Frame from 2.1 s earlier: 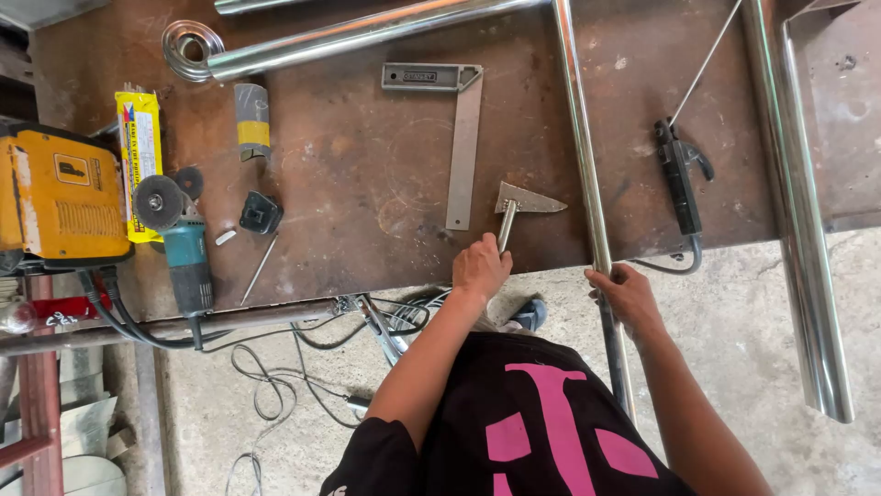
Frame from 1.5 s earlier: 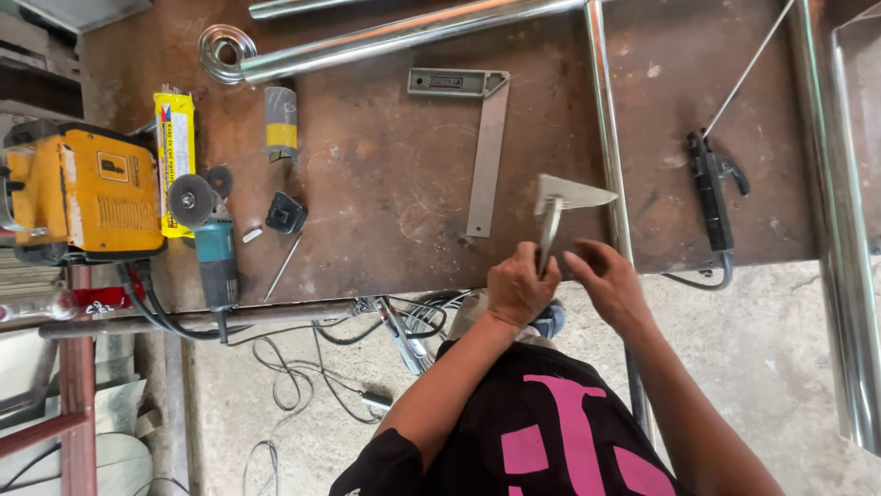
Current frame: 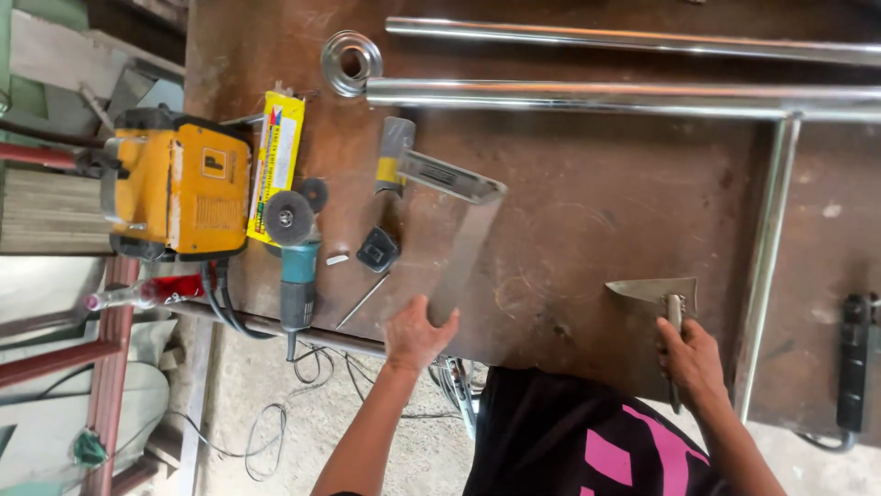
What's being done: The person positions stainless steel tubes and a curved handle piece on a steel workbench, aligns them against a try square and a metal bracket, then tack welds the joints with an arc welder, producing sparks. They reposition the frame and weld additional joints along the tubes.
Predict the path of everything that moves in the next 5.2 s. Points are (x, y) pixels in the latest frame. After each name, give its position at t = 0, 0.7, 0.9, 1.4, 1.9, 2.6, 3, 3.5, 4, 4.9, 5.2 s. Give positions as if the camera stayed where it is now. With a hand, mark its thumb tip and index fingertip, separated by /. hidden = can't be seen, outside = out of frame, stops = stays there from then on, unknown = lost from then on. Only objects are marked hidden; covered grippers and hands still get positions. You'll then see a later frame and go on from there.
metal chipping hammer: (672, 306) (642, 285) (634, 294) (627, 298) (628, 268) (584, 299) stops
steel try square: (472, 227) (378, 156) (359, 182) stops
straight stainless steel tube: (647, 41) (647, 41) (647, 41) (637, 30) (519, 156) (430, 465) outside outside outside (411, 449) (466, 451)
left hand: (455, 309)/(429, 318) (418, 173)/(397, 162) (522, 92)/(516, 67) (557, 54)/(561, 25) (361, 242)/(348, 230) outside outside outside outside (404, 423)/(408, 422) (433, 410)/(438, 403)
right hand: (664, 322)/(665, 343) (634, 306)/(635, 309) (626, 313)/(632, 315) (622, 316)/(631, 317) (620, 285)/(637, 301) (670, 307)/(672, 303) (693, 394)/(690, 396) outside outside outside outside

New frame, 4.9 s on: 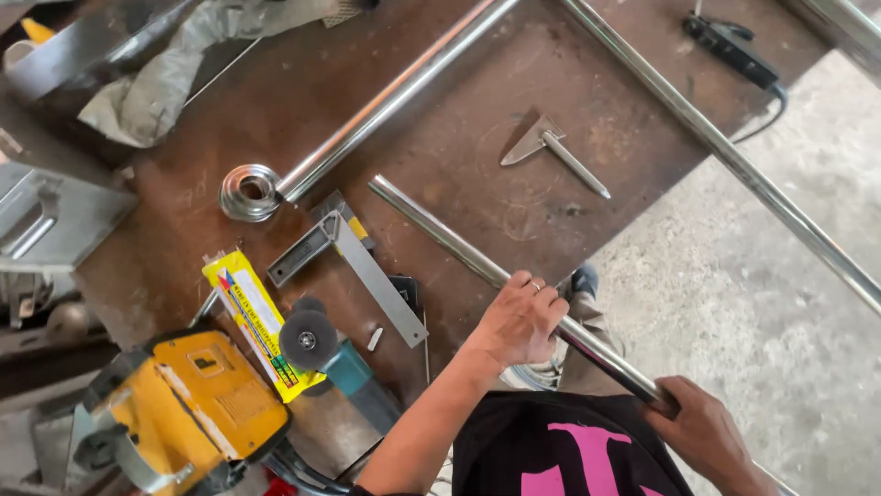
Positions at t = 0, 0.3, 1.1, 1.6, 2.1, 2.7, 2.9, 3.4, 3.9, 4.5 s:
metal chipping hammer: (553, 145) (553, 145) (512, 157) (488, 168) (505, 164) stops
straight stainless steel tube: (578, 338) (610, 314) (634, 292) (590, 288) (601, 321) stops
left hand: (552, 324)/(553, 316) (557, 278)/(554, 264) (545, 212)/(541, 184) (542, 220)/(534, 184) (551, 222)/(541, 185) (545, 222)/(540, 186) stops
right hand: (646, 411)/(656, 402) (650, 395)/(660, 389) (639, 341)/(650, 349) (603, 339)/(615, 346) (584, 340)/(602, 342) (576, 342)/(592, 345) stops

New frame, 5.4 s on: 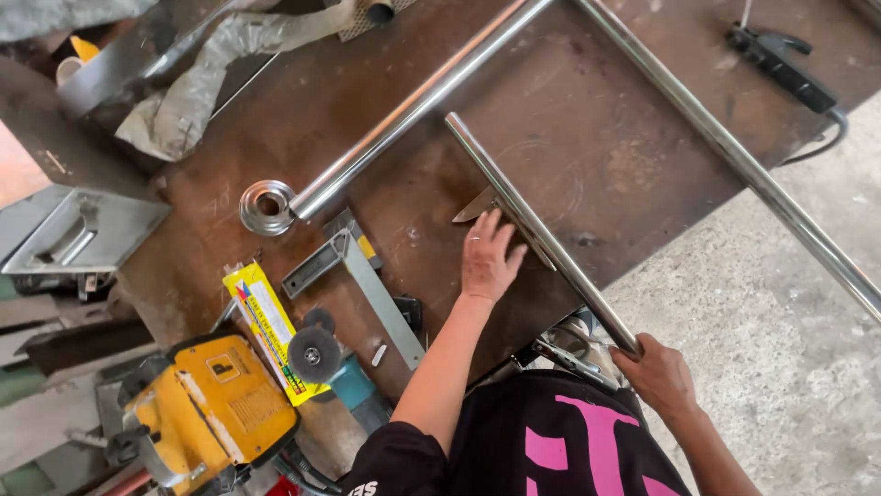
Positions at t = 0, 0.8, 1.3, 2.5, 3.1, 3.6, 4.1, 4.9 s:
metal chipping hammer: (502, 209) (528, 210) (573, 250) (563, 244) stops
straight stainless steel tube: (606, 314) (590, 303) (594, 311) (591, 297) (591, 299) (588, 301) (589, 299) (579, 289)
left hand: (524, 247)/(510, 229) (498, 229)/(492, 212) (538, 273)/(532, 261) (510, 239)/(502, 232) (499, 178)/(492, 207) (496, 181)/(489, 206) (497, 177)/(492, 201) (477, 148)/(461, 170)
right hand: (613, 351)/(633, 364) (606, 350)/(625, 359) (602, 354)/(629, 362) (601, 345)/(632, 356) (609, 348)/(634, 359) (601, 350)/(619, 342) (596, 346)/(611, 339) (602, 348)/(609, 342)

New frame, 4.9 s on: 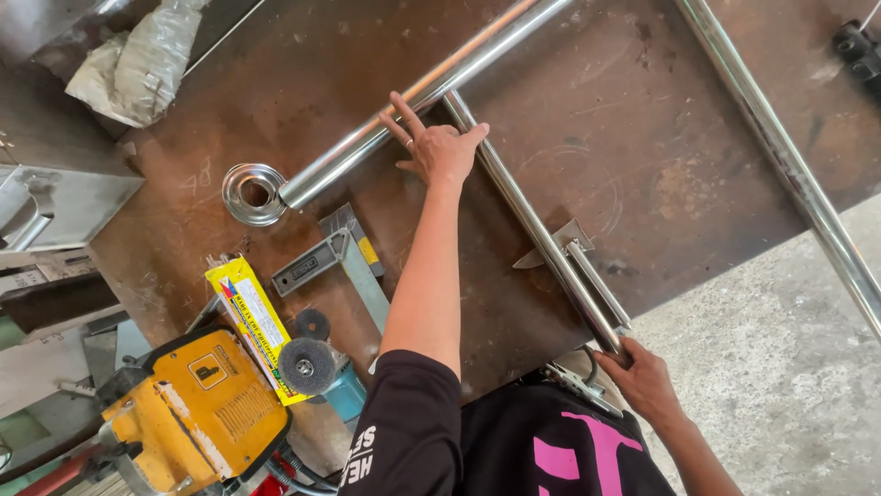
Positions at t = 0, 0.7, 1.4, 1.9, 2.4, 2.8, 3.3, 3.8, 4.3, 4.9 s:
metal chipping hammer: (575, 254) (578, 257) (580, 259) (561, 261) (540, 244) (565, 259) (558, 259) stops
straight stainless steel tube: (585, 300) (583, 302) (590, 308) (567, 292) (545, 270) (565, 290) (558, 288) (554, 285) (552, 283) (550, 295)
left hand: (488, 126)/(465, 149) (484, 127)/(465, 146) (485, 126)/(463, 147) (483, 129)/(473, 135) (490, 117)/(484, 128) (486, 130)/(469, 138) (472, 135)/(455, 154) (472, 125)/(453, 149) (476, 131)/(456, 151) (472, 134)/(457, 154)
right hand: (598, 359)/(605, 349) (599, 361)/(613, 342) (618, 335)/(640, 337) (592, 325)/(603, 305) (588, 288)/(605, 289) (608, 312)/(619, 301) (605, 346)/(634, 342) (593, 379)/(601, 374) (593, 366)/(598, 386) (618, 348)/(635, 346)

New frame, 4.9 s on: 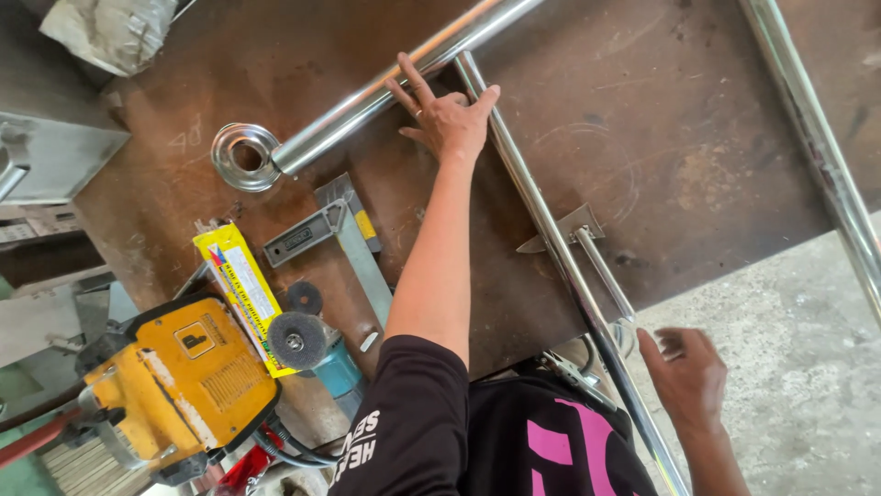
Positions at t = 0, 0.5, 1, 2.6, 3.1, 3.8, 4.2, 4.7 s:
metal chipping hammer: (584, 241) (585, 243) (577, 262) stops
straight stainless steel tube: (574, 277) (576, 280) (570, 281) (556, 273) (564, 299) (564, 305) (552, 287) (549, 283)
black electrode holder with welding rod: hidden hidden hidden outside outside (793, 473) (638, 431) (637, 427)
left hand: (499, 90)/(479, 112) (495, 90)/(478, 113) (496, 89)/(478, 113) (490, 87)/(457, 83) (486, 85)/(398, 47) (486, 99)/(445, 92) (477, 104)/(459, 127) (477, 105)/(460, 126)
right hand: (644, 337)/(662, 336) (623, 315)/(632, 306) (587, 324)/(617, 308) outside unknown

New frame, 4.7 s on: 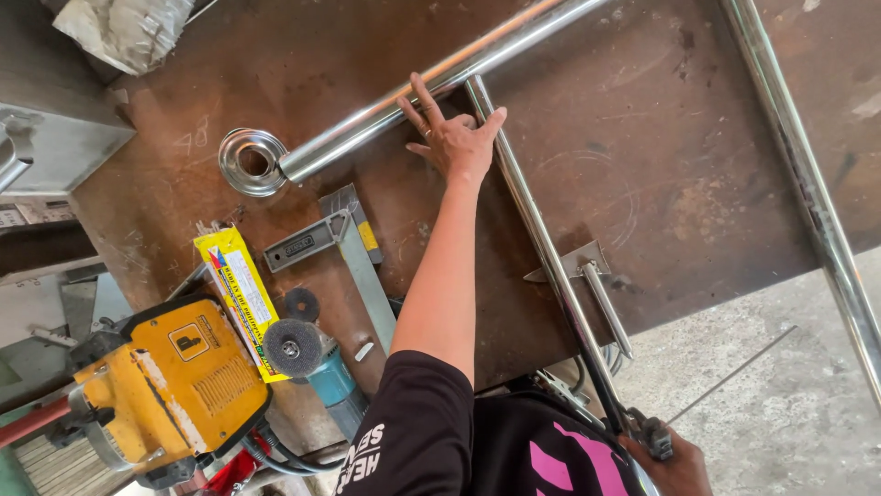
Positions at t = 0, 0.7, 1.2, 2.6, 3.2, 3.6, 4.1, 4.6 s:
black electrode holder with welding rod: (654, 438) (734, 402) (675, 239) (558, 187) (554, 181) (554, 177) (637, 203) (670, 220)
left hand: (505, 112)/(486, 131) (502, 112)/(484, 130) (500, 106)/(482, 129) (496, 104)/(478, 128) (486, 118)/(472, 125) (494, 103)/(476, 128) stops
right hand: (624, 449)/(629, 435) (707, 420)/(745, 402) (664, 265)/(705, 201) (547, 216)/(565, 159) (533, 210)/(556, 160) (547, 209)/(557, 155) (630, 224)/(652, 177) (664, 250)/(691, 204)

